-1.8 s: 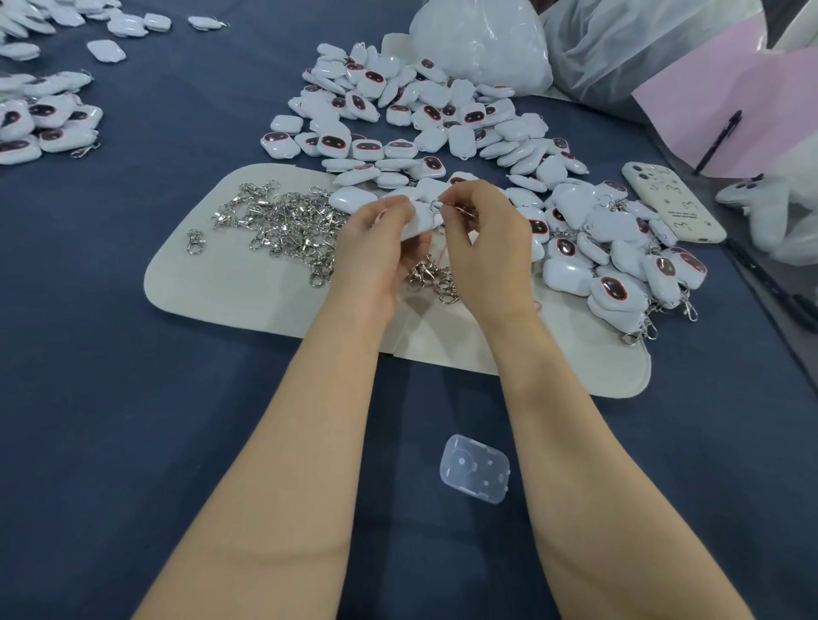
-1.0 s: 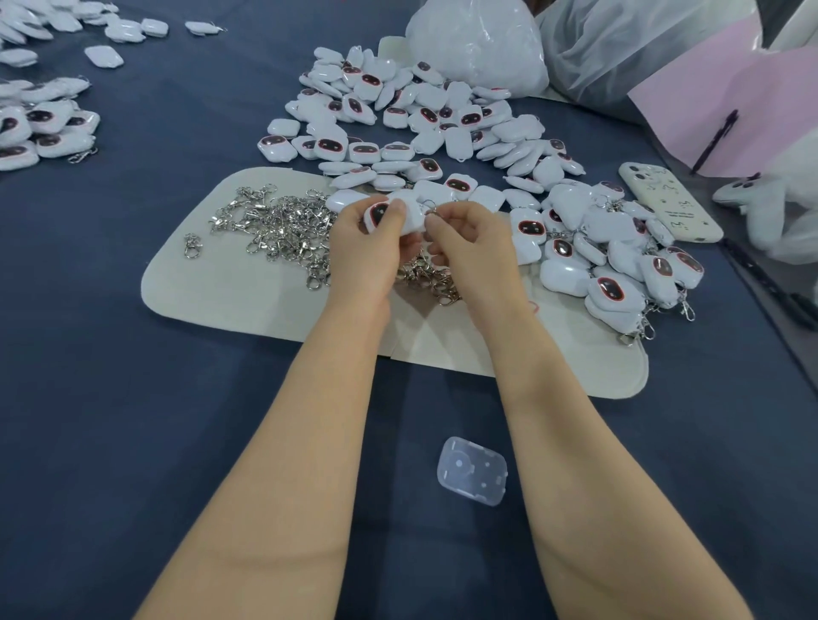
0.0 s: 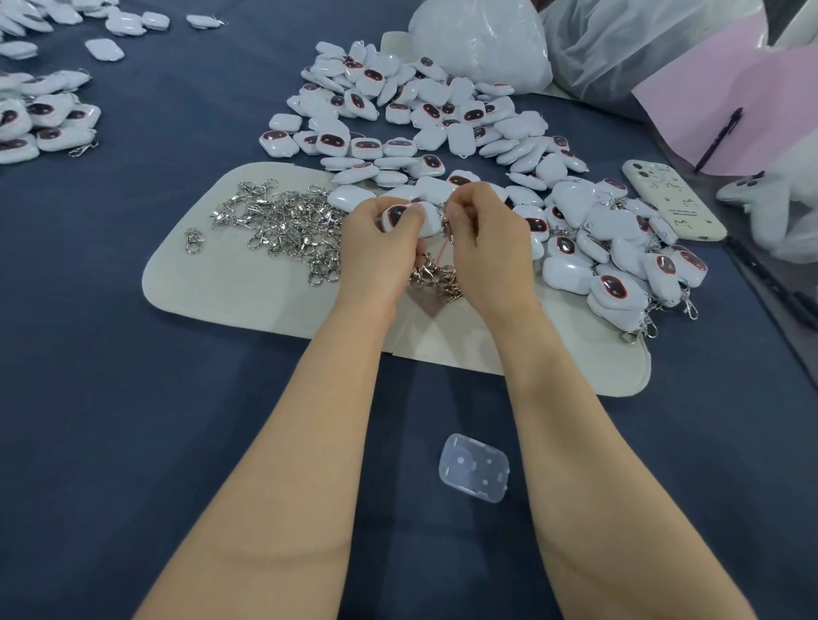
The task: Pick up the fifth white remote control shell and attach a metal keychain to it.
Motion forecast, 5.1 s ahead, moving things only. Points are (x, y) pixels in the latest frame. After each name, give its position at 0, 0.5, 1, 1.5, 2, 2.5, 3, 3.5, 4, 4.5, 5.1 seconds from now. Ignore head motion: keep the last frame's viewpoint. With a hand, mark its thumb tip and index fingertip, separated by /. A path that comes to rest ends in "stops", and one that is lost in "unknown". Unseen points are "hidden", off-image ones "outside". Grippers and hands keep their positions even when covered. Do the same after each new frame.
white remote shell with red-rimmed buttons: (410, 219) (404, 211) (581, 177) (576, 231) (576, 231) hidden hidden hidden hidden hidden hidden
white remote shell with red-rimmed buttons: hidden hidden (421, 216) (421, 216) (421, 216) (437, 211) (386, 198) (380, 208) (405, 212) (397, 210) (407, 214)
metal keychain clasp: (446, 226) (440, 233) (543, 225) hidden hidden hidden hidden hidden hidden hidden hidden
metal keychain clasp: hidden hidden hidden hidden hidden hidden (441, 264) (450, 211) (445, 221) (435, 222) (432, 208)
left hand: (413, 206)/(411, 205) (412, 199)/(414, 181) (389, 197)/(392, 187) (381, 199)/(388, 191) (366, 199)/(374, 189) (376, 192)/(379, 183) (381, 197)/(359, 185) (389, 193)/(387, 194) (436, 211)/(434, 198) (424, 209)/(422, 193) (432, 210)/(429, 200)
right hand: (456, 204)/(447, 210) (456, 210)/(449, 196) (582, 191)/(589, 189) (471, 224)/(455, 206) (449, 220)/(437, 197) (460, 182)/(447, 184) (423, 279)/(436, 257) (462, 211)/(461, 214) (457, 211)/(448, 193) (460, 208)/(444, 171) (440, 203)/(432, 201)

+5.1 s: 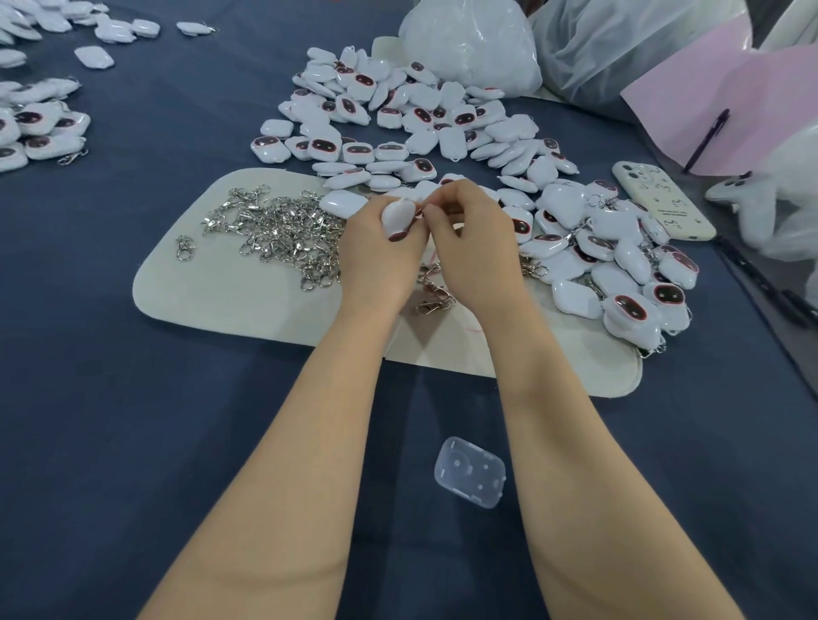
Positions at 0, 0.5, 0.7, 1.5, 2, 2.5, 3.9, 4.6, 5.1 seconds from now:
white remote shell with red-rimmed buttons: (397, 219) (391, 213) (388, 212) (397, 220) (395, 222) (397, 229) (417, 233) (407, 234) (411, 228)
metal keychain clasp: (423, 212) (432, 220) (422, 214) (428, 221) (424, 220) (426, 231) (442, 225) (432, 233) (428, 215)
left hand: (423, 214)/(420, 205) (417, 210)/(412, 198) (415, 211)/(415, 199) (424, 220)/(421, 230) (420, 220)/(417, 233) (421, 226)/(418, 239) (432, 230)/(438, 234) (424, 233)/(426, 241) (407, 221)/(414, 225)
right hand: (431, 207)/(423, 205) (445, 204)/(436, 190) (428, 208)/(422, 208) (435, 209)/(433, 210) (432, 219)/(432, 211) (431, 231)/(431, 226) (451, 219)/(447, 215) (441, 231)/(431, 227) (432, 220)/(428, 207)

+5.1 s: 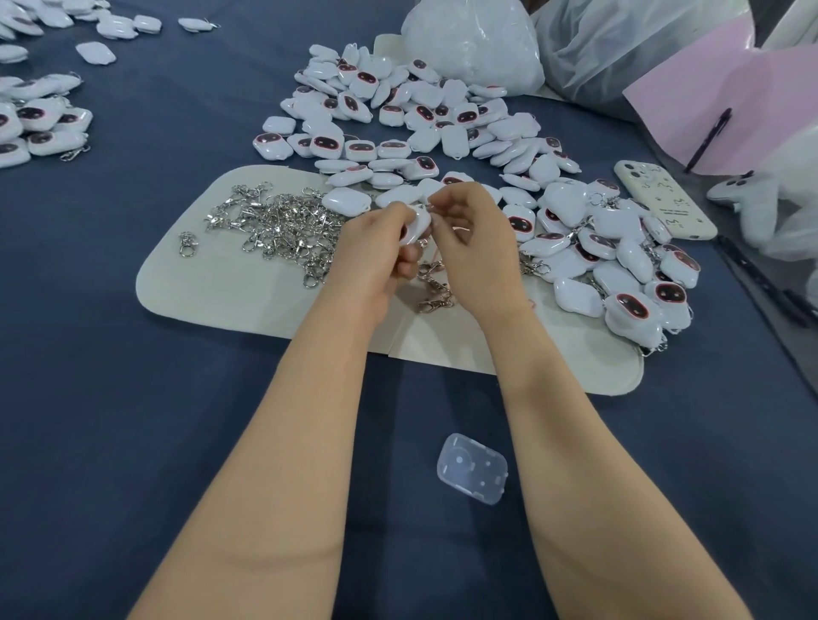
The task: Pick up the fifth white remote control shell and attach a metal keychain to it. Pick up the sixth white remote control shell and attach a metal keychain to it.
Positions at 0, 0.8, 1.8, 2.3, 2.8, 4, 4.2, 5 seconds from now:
white remote shell with red-rimmed buttons: (414, 225) (415, 222) (407, 213) (418, 218) (398, 210) (396, 211) (395, 211) hidden
left hand: (410, 218)/(417, 223) (414, 215)/(406, 206) (411, 206)/(414, 190) (420, 210)/(422, 211) (412, 197)/(406, 186) (406, 201)/(401, 190) (411, 201)/(408, 185) (350, 202)/(355, 192)
right hand: (435, 218)/(431, 205) (440, 212)/(429, 200) (437, 217)/(428, 198) (448, 199)/(441, 189) (448, 211)/(436, 210) (446, 206)/(436, 205) (444, 213)/(435, 212) (513, 192)/(541, 147)

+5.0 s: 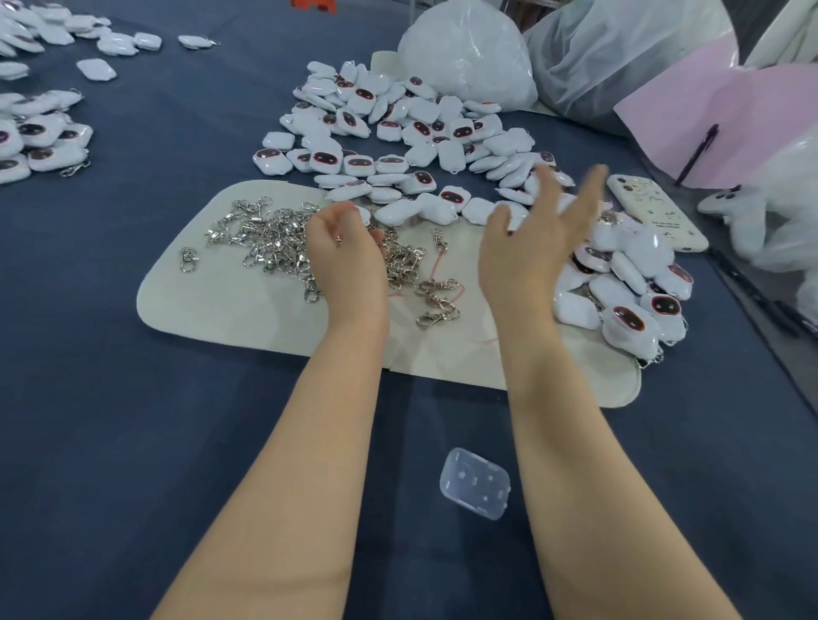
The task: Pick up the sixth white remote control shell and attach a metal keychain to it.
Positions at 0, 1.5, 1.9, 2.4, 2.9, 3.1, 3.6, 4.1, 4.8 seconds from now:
white remote shell with red-rimmed buttons: (436, 208) (385, 222) (379, 229) (385, 230) (389, 235) (390, 235) (371, 231) (379, 232) (409, 239)
metal keychain clasp: (440, 286) hidden (444, 280) (441, 236) (429, 236) (424, 238) (419, 234) (425, 229) (432, 228)
left hand: (351, 218)/(355, 208) (392, 216)/(379, 215) (389, 219)/(382, 220) (412, 229)/(410, 221) (418, 230)/(409, 222) (421, 232)/(407, 223) (398, 230)/(395, 217) (409, 230)/(404, 217) (436, 230)/(431, 222)
right hand: (510, 207)/(537, 164) (425, 259)/(425, 257) (445, 284)/(444, 271) (443, 226)/(445, 235) (443, 240)/(432, 219) (435, 240)/(428, 224) (432, 234)/(428, 223) (435, 230)/(431, 226) (441, 224)/(447, 217)

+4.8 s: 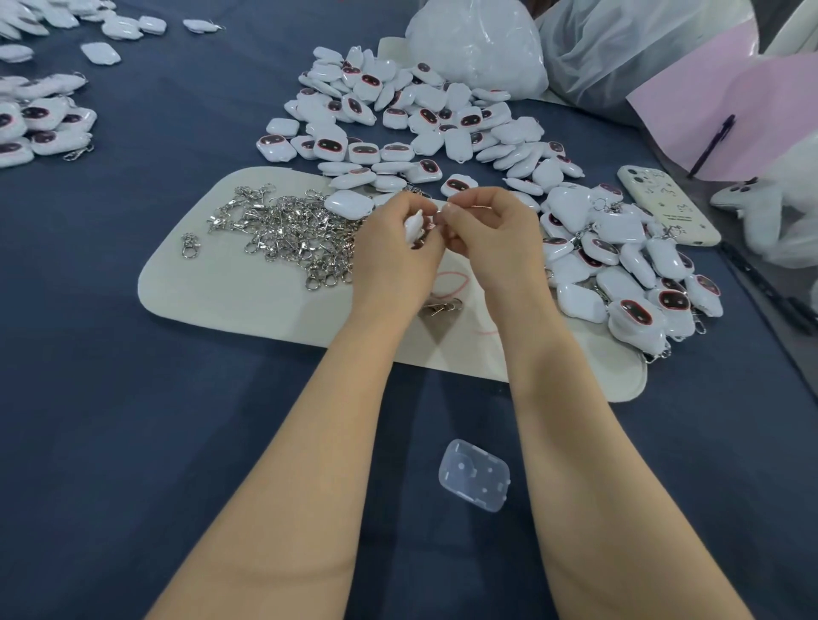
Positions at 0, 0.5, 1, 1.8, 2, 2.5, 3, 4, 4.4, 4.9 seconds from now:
white remote shell with red-rimmed buttons: (413, 228) (395, 222) (386, 221) (391, 224) (386, 223) (392, 225) (393, 225) (390, 226) (389, 225) (424, 226)
metal keychain clasp: (436, 215) (426, 240) (430, 226) (430, 225) (423, 223) (426, 232) (429, 224) (424, 223) (425, 221) (449, 223)
left hand: (440, 219)/(435, 210) (418, 214)/(424, 215) (422, 207)/(424, 218) (420, 218)/(433, 219) (413, 209)/(417, 228) (415, 211)/(418, 236) (423, 213)/(430, 218) (412, 212)/(419, 226) (412, 215)/(424, 229) (437, 222)/(441, 208)
right hand: (446, 212)/(451, 205) (446, 216)/(440, 205) (431, 216)/(424, 210) (435, 212)/(433, 213) (425, 215)/(428, 210) (430, 232)/(414, 215) (435, 215)/(443, 213) (421, 223)/(429, 217) (429, 220)/(431, 219) (460, 219)/(461, 215)

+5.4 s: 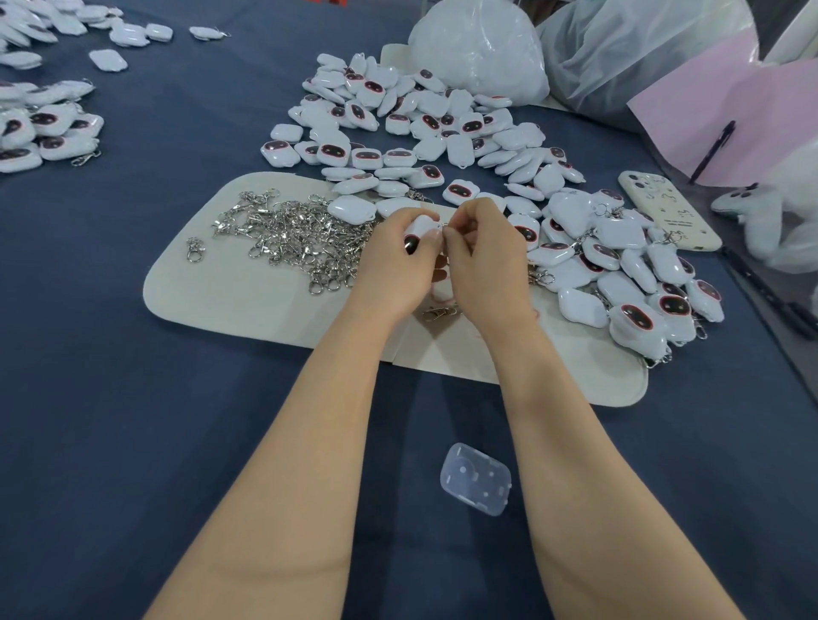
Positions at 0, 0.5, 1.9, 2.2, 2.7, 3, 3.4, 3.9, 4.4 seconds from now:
white remote shell with red-rimmed buttons: (421, 235) (415, 245) (416, 236) (413, 234) (405, 235) (399, 229) (405, 228) (393, 231) (396, 228)
metal keychain clasp: (442, 230) (433, 240) (443, 223) (434, 219) (428, 233) (429, 226) (436, 215) (424, 237) (419, 220)
left hand: (433, 228)/(441, 217) (426, 235)/(433, 227) (418, 220)/(425, 221) (408, 218)/(410, 214) (410, 230)/(401, 217) (400, 217)/(392, 209) (407, 215)/(401, 210) (394, 222)/(397, 219) (400, 215)/(409, 217)
right hand: (452, 229)/(450, 227) (443, 244)/(437, 245) (449, 212)/(447, 208) (442, 225)/(433, 211) (443, 234)/(428, 231) (432, 232)/(426, 226) (445, 218)/(437, 214) (438, 233)/(424, 233) (425, 232)/(413, 218)

